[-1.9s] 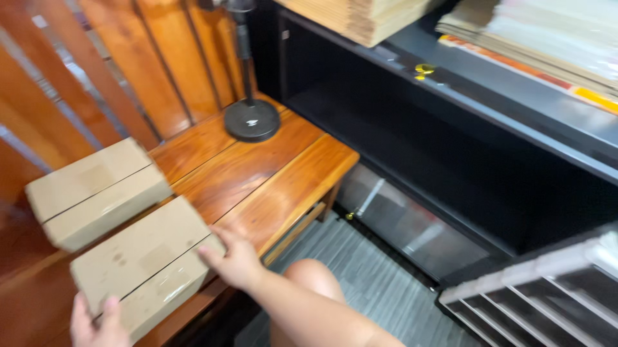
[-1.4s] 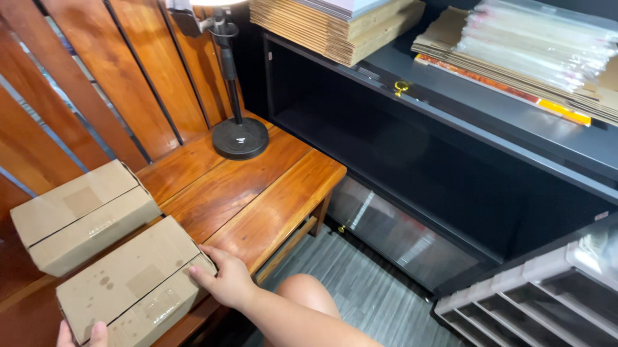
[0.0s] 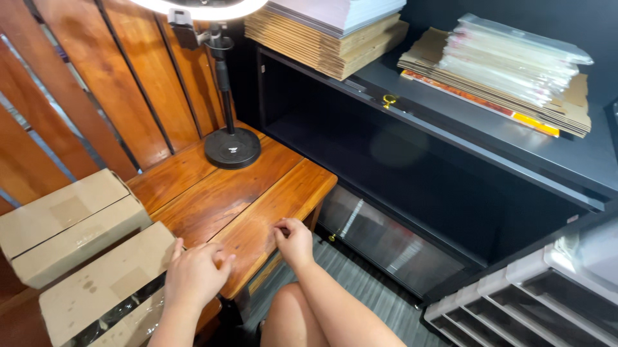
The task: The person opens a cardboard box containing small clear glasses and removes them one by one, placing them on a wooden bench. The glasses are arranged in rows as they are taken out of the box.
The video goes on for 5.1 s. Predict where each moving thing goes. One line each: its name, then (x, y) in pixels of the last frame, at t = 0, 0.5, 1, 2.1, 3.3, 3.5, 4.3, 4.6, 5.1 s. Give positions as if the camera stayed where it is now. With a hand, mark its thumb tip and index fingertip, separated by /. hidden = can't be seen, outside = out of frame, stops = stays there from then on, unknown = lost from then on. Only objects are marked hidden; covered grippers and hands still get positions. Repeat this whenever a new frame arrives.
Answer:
cardboard box with dividers and stained lid: (114, 291) (114, 291) (114, 291) (119, 306) (118, 307) (118, 310) (122, 308) (113, 316) (108, 317)
left hand: (233, 256)/(224, 258) (230, 257)/(226, 264) (229, 257)/(224, 259) (71, 330)/(33, 328) (21, 267)/(55, 272) (26, 268)/(52, 282) outside outside outside
right hand: (277, 231)/(275, 228) (277, 230)/(275, 228) (275, 232)/(275, 228) (255, 234)/(257, 229) (179, 257)/(175, 235) (176, 262)/(174, 245) (199, 286)/(202, 265) (199, 279)/(202, 265) (200, 261)/(198, 262)

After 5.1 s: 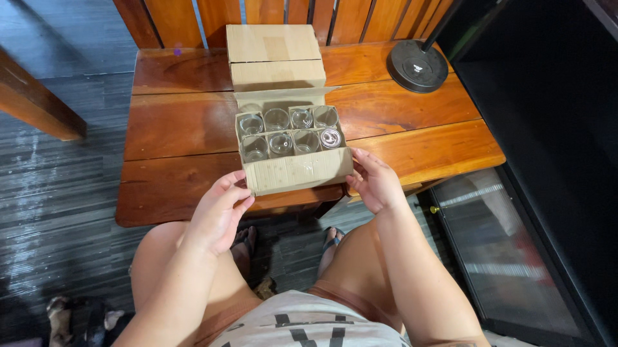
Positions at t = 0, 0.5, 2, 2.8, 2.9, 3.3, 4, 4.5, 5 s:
left hand: (251, 190)/(249, 172) (245, 231)/(248, 232) (280, 117)/(287, 102) (285, 94)/(280, 55) (284, 91)/(281, 56) (282, 87)/(281, 54) (330, 183)/(329, 161) (329, 185)/(325, 167) (334, 185)/(327, 168)
right hand: (356, 151)/(351, 150) (376, 183)/(363, 186) (354, 215)/(353, 206) (354, 252)/(356, 241) (357, 247)/(360, 235) (362, 216)/(366, 211) (354, 188)/(355, 159) (350, 187)/(346, 160) (345, 187)/(346, 159)

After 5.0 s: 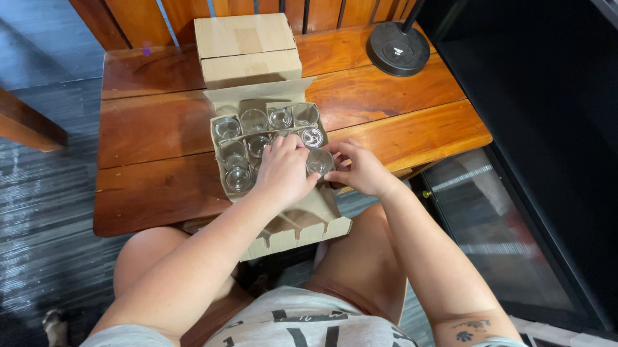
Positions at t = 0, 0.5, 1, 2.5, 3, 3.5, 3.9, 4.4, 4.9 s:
small clear shot glass: (320, 162) (334, 148) (411, 112) (440, 75) (435, 75) stops
left hand: (314, 177)/(306, 160) (333, 163)/(327, 135) (411, 125)/(408, 94) (439, 105)/(430, 81) (433, 99)/(432, 91) (337, 124)/(339, 113) (289, 176)/(292, 160) (292, 177)/(288, 157) (293, 177)/(286, 157)
right hand: (326, 179)/(325, 150) (338, 166)/(343, 133) (399, 136)/(424, 96) (429, 85)/(452, 71) (436, 104)/(468, 89) (363, 128)/(371, 115) (307, 178)/(307, 154) (298, 180)/(303, 153) (301, 182)/(303, 151)

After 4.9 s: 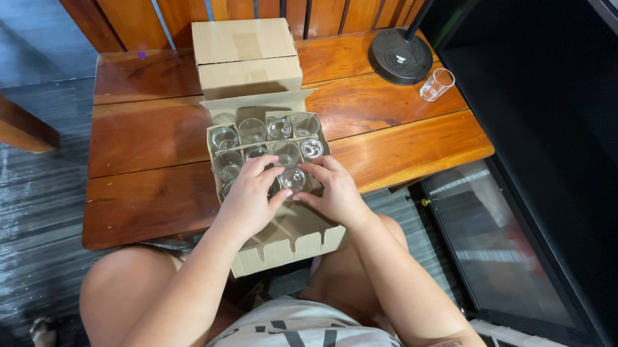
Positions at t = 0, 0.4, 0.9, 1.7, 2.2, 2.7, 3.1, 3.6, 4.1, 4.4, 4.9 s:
small clear shot glass: (293, 179) (292, 180) (291, 180) (293, 181) (299, 173) (365, 141) (404, 135) (415, 110) (417, 92) stops
left hand: (288, 193)/(281, 172) (287, 192)/(282, 170) (287, 192)/(282, 171) (288, 192)/(283, 171) (290, 184)/(290, 163) (366, 143)/(354, 137) (410, 141)/(389, 135) (415, 127)/(407, 107) (416, 106)/(411, 88) (417, 101)/(413, 84) (415, 102)/(404, 81)
right hand: (297, 198)/(299, 165) (296, 199)/(298, 167) (296, 199)/(299, 168) (293, 202)/(302, 170) (295, 193)/(306, 162) (361, 156)/(388, 125) (389, 152)/(419, 130) (409, 126)/(431, 108) (410, 102)/(427, 92) stops

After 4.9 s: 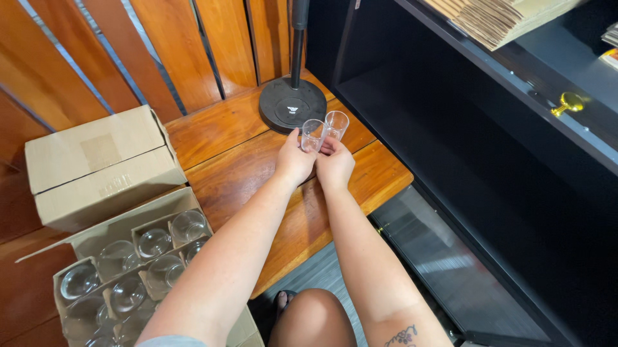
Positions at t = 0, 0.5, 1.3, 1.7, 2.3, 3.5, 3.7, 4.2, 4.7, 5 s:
small clear shot glass: hidden hidden (141, 321) (141, 321) (138, 322) (137, 323) (137, 323) (142, 318) (132, 323) (115, 318)
left hand: (313, 150)/(298, 130) (254, 183)/(254, 166) outside/(95, 334) outside/(118, 323) outside/(118, 319) outside/(116, 321) outside/(108, 320) (136, 346)/(124, 316) outside/(116, 318) outside/(90, 313)
right hand: (306, 148)/(323, 137) (297, 175)/(308, 163) (163, 328)/(148, 308) (160, 333)/(145, 311) (159, 336)/(145, 304) (160, 337)/(150, 302) (162, 334)/(151, 301) (149, 344)/(149, 303) outside/(140, 306) (133, 343)/(132, 294)

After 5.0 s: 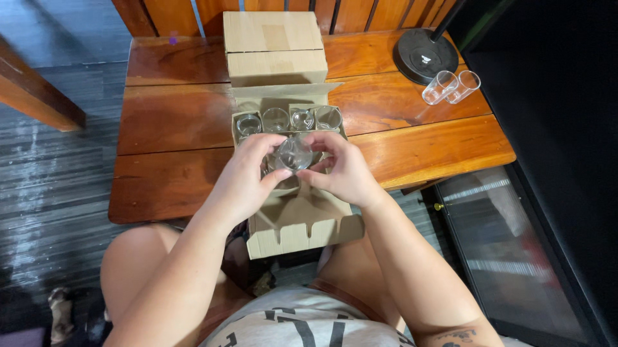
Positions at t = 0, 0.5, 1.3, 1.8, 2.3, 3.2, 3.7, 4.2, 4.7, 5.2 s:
small clear shot glass: (293, 154) (356, 132) (419, 95) (420, 87) stops
left hand: (287, 173)/(283, 142) (353, 147)/(346, 114) (416, 115)/(412, 87) (426, 106)/(412, 82) (429, 105)/(414, 81) (429, 114)/(425, 84) (326, 138)/(325, 119) (329, 158)/(327, 138) (332, 156)/(325, 134) (334, 156)/(326, 134)
right hand: (300, 175)/(306, 143) (341, 157)/(370, 114) (409, 109)/(436, 90) (418, 102)/(436, 89) (417, 100)/(432, 93) (409, 105)/(421, 103) (343, 143)/(351, 129) (334, 158)/(344, 134) stops

